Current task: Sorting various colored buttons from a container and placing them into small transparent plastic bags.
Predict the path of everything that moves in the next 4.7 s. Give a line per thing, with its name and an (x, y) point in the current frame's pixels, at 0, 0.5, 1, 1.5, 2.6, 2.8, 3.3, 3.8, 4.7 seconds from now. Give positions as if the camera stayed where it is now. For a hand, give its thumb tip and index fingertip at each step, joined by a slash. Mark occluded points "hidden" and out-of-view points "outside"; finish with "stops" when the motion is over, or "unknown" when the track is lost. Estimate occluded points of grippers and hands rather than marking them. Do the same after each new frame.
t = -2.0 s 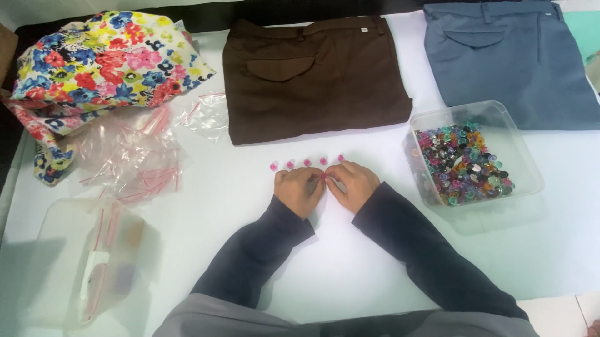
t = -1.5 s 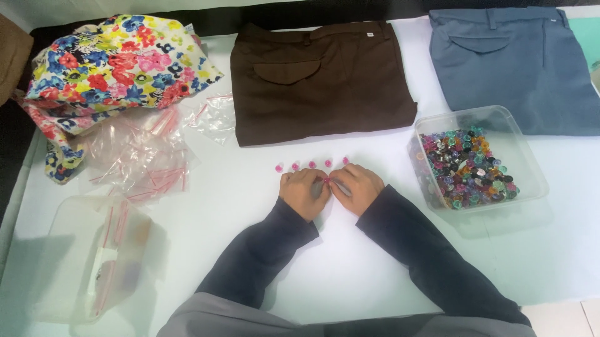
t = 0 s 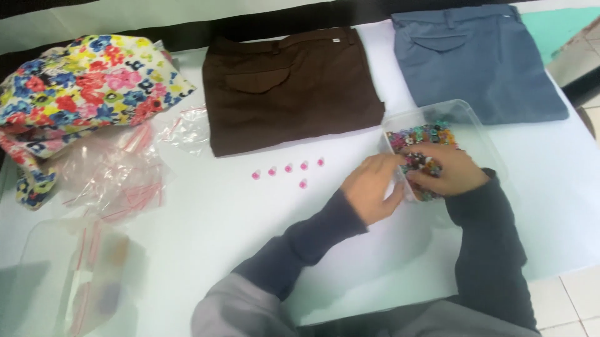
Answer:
small pink button: hidden hidden hidden hidden hidden (428, 150) (344, 164) (274, 189) (287, 187)
left hand: (401, 186)/(403, 163) (415, 164)/(412, 166) (410, 160)/(408, 159) (431, 146)/(419, 145) (433, 162)/(429, 134) (432, 159)/(432, 126) (342, 170)/(340, 161) (273, 195)/(271, 185) (285, 191)/(286, 184)
right hand: (409, 174)/(409, 150) (409, 174)/(409, 162) (416, 158)/(412, 149) (437, 141)/(430, 141) (429, 151)/(430, 148) (431, 145)/(434, 144) (344, 162)/(350, 165) (280, 195)/(278, 192) (300, 196)/(289, 184)

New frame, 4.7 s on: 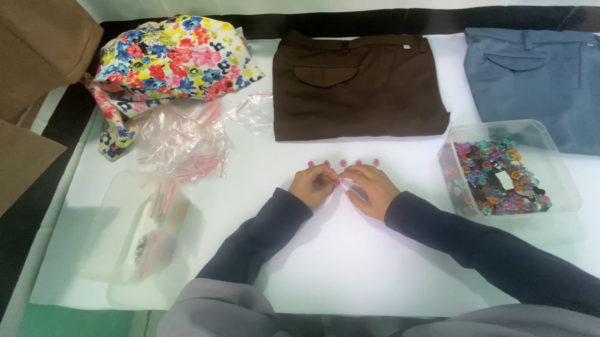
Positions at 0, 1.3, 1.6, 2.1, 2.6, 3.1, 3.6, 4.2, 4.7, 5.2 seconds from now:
small clear zip bag: hidden hidden hidden hidden hidden hidden hidden (229, 154) (253, 182) (338, 192)
left hand: (336, 184)/(338, 178) (333, 184)/(332, 177) (333, 185)/(330, 180) (333, 185)/(331, 181) (333, 185)/(331, 180) (330, 184)/(329, 176) (252, 171)/(232, 156) (226, 170)/(222, 164) (250, 174)/(248, 174) (350, 201)/(349, 183)
right hand: (348, 192)/(339, 179) (337, 184)/(336, 180) (336, 184)/(337, 181) (338, 184)/(338, 181) (338, 185)/(337, 181) (356, 174)/(355, 167) (302, 205)/(297, 194) (243, 182)/(233, 159) (257, 181)/(255, 173) (339, 178)/(336, 170)

